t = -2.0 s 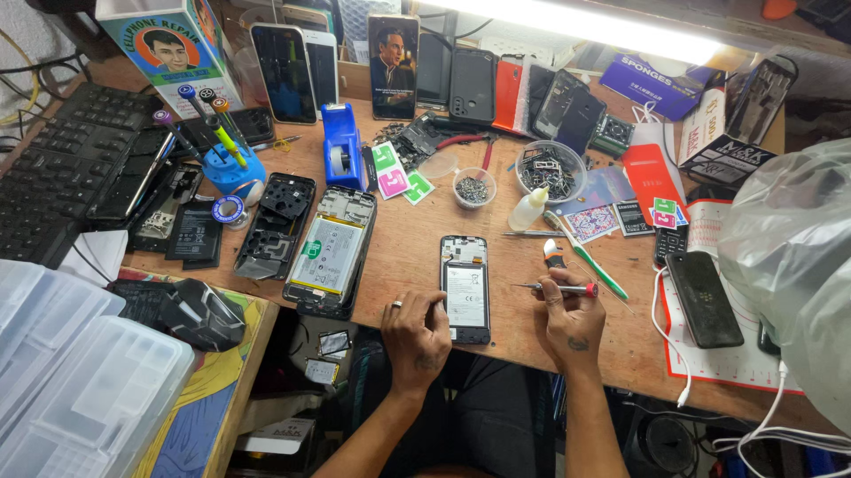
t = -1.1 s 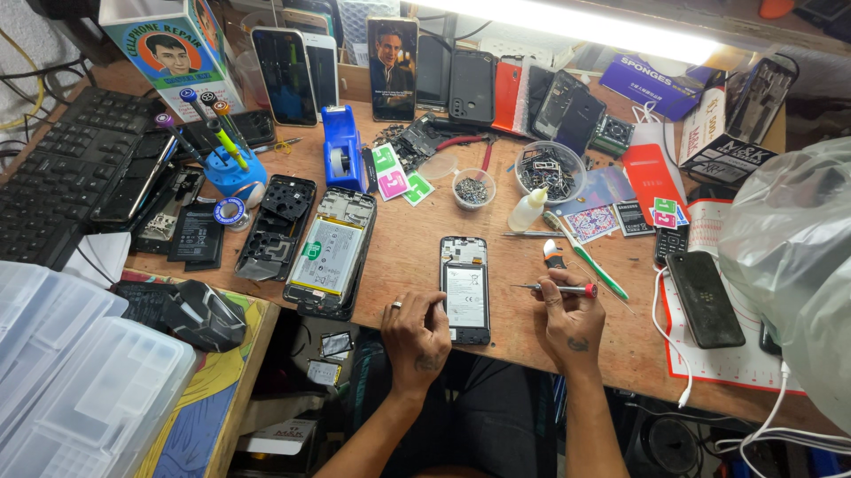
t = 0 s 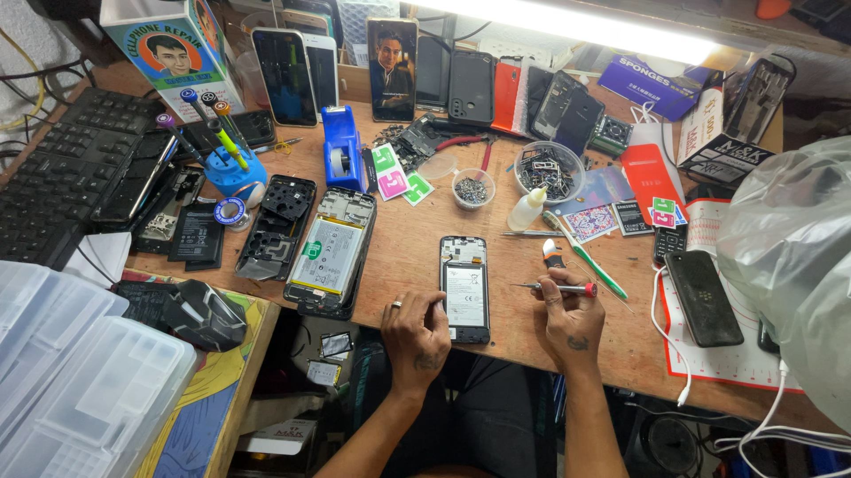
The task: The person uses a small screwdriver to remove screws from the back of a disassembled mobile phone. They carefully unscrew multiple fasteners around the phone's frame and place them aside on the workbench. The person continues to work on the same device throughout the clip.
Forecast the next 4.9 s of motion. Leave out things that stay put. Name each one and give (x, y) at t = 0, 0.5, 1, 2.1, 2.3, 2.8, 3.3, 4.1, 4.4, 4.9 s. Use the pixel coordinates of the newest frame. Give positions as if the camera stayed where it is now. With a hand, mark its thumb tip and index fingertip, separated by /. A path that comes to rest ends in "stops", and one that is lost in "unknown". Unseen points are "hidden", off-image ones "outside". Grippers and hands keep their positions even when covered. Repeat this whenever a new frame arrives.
small red-handled precision screwdriver: (561, 288) (561, 288) (563, 284) (515, 305) (511, 303) (500, 298) (491, 297) (493, 299) stops
left hand: (437, 304)/(441, 298) (437, 304)/(441, 297) (469, 352)/(445, 287) (471, 334)/(447, 290) stops
right hand: (543, 282)/(549, 273) (544, 282)/(550, 272) (557, 281)/(555, 269) (502, 314)/(529, 282) (495, 315)/(523, 280) (484, 313)/(509, 276) (482, 311)/(490, 280) (486, 303)/(495, 275) (486, 309)/(498, 284) (491, 308)/(506, 276)

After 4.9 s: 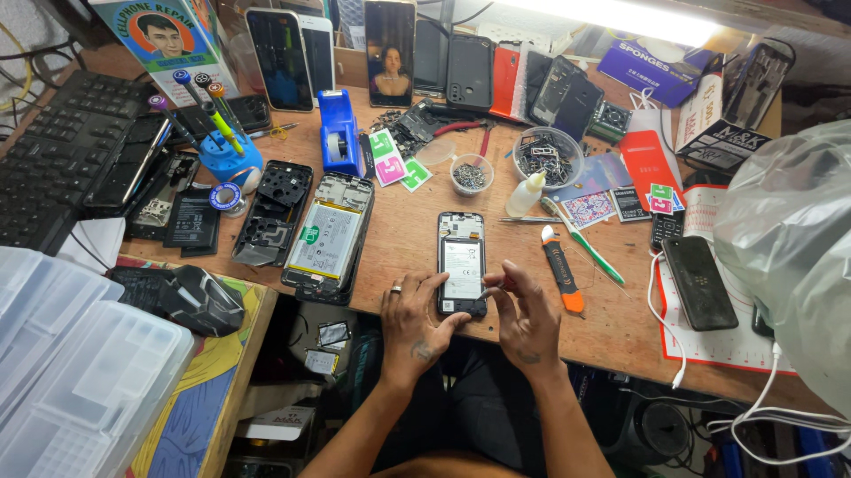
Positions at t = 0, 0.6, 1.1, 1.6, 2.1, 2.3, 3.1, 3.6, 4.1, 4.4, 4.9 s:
small red-handled precision screwdriver: (497, 285) (496, 283) (498, 283) (492, 283) (492, 285) (494, 284) (508, 280) (516, 273) (513, 274) (516, 274) (534, 276)
left hand: (469, 319)/(444, 275) (467, 318)/(443, 276) (466, 319)/(443, 277) (467, 318)/(444, 277) (468, 318)/(444, 277) (468, 317)/(444, 276) (468, 318)/(443, 277) (470, 321)/(454, 280) (474, 310)/(468, 301) (477, 306)/(471, 302) (477, 296)/(471, 292)
right hand: (490, 293)/(505, 261) (484, 292)/(504, 258) (492, 292)/(512, 256) (485, 296)/(500, 262) (483, 299)/(498, 268) (489, 294)/(502, 261) (505, 285)/(524, 255) (518, 271)/(542, 243) (520, 267)/(540, 241) (523, 265)/(541, 240) (541, 271)/(560, 249)

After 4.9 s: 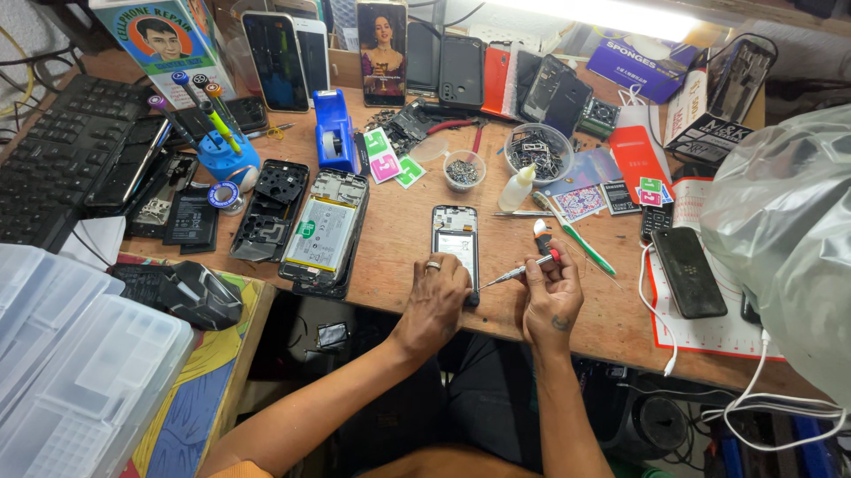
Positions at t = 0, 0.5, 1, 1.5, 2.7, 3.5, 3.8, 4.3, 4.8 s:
small red-handled precision screwdriver: (524, 268) (525, 268) (527, 270) (519, 275) (486, 287) (489, 289) (492, 291) (493, 289) (499, 287)
left hand: (467, 288)/(461, 284) (456, 250)/(456, 258) (458, 165)/(457, 163) (464, 290)/(461, 274) (467, 308)/(453, 289) stops
right hand: (530, 263)/(549, 241) (534, 263)/(553, 242) (534, 266)/(555, 243) (524, 275)/(552, 251) (481, 292)/(489, 267) (485, 289)/(491, 267) (485, 290)/(496, 267) (492, 295)/(500, 269) (492, 292)/(510, 265)

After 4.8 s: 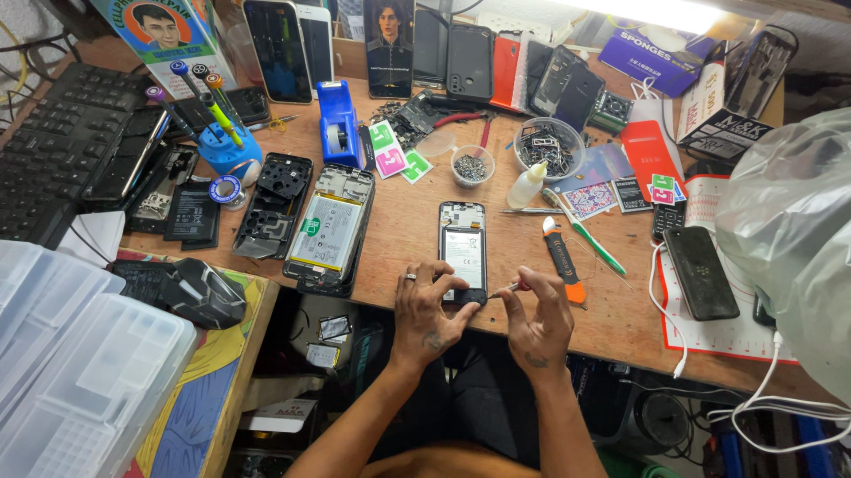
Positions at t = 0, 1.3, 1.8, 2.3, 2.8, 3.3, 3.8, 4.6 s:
small red-handled precision screwdriver: (509, 288) (515, 284) (523, 285) (542, 286) (542, 285) (490, 280) (479, 277) (469, 279)
left hand: (476, 308)/(462, 290) (476, 309)/(463, 291) (487, 308)/(480, 293) (477, 186)/(478, 181) (455, 227)/(464, 215) (468, 315)/(459, 265) (461, 309)/(455, 264) (462, 308)/(455, 268)
right hand: (501, 293)/(522, 266) (514, 290)/(531, 263) (527, 287)/(553, 261) (549, 290)/(579, 268) (546, 290)/(576, 267) (488, 289)/(507, 264) (476, 283)/(491, 259) (465, 285)/(468, 258)

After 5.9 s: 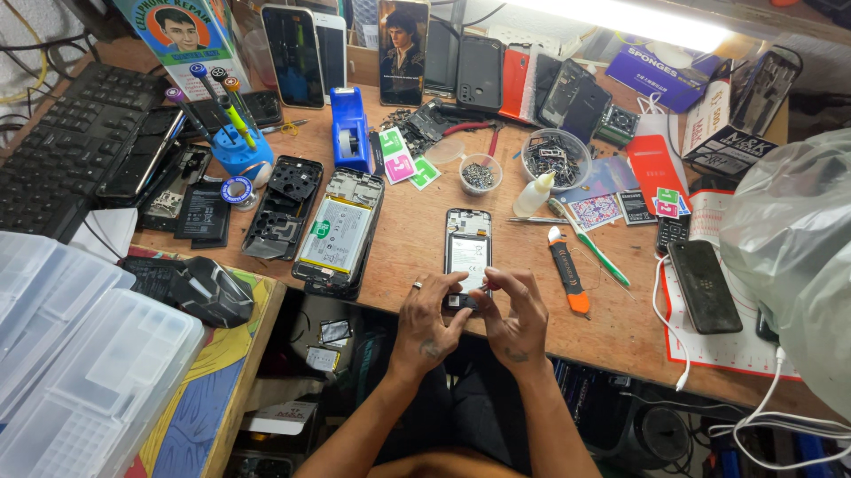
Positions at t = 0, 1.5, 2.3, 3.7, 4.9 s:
small red-handled precision screwdriver: (487, 285) (497, 284) (510, 286) (506, 292) (499, 283)
left hand: (470, 313)/(465, 274) (469, 303)/(464, 297) (469, 302)/(460, 295) (475, 309)/(466, 297) (468, 305)/(462, 288)
right hand: (472, 295)/(488, 266) (498, 290)/(517, 264) (509, 290)/(529, 267) (501, 295)/(520, 275) (494, 290)/(514, 268)

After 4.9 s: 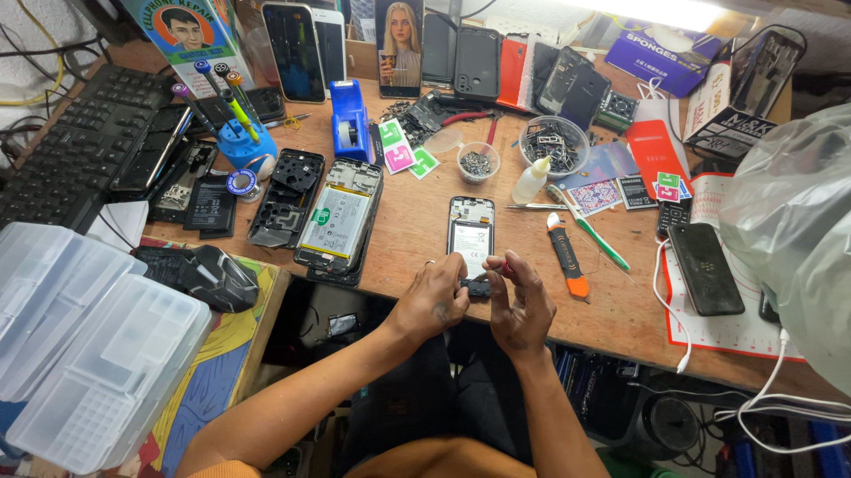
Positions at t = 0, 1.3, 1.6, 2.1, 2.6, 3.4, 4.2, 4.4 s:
small red-handled precision screwdriver: (495, 268) (484, 270) (484, 268) (487, 268) (502, 268) (538, 268) (487, 276) (486, 276)
left hand: (465, 292)/(460, 275) (472, 300)/(461, 278) (469, 301)/(459, 273) (469, 299)/(459, 276) (475, 285)/(465, 284) (457, 190)/(464, 176) (466, 300)/(459, 281) (465, 299)/(458, 282)
right hand: (491, 276)/(509, 253) (471, 280)/(488, 252) (472, 282)/(496, 247) (486, 274)/(503, 245) (500, 274)/(520, 248) (533, 273)/(562, 250) (484, 285)/(496, 260) (478, 281)/(494, 261)

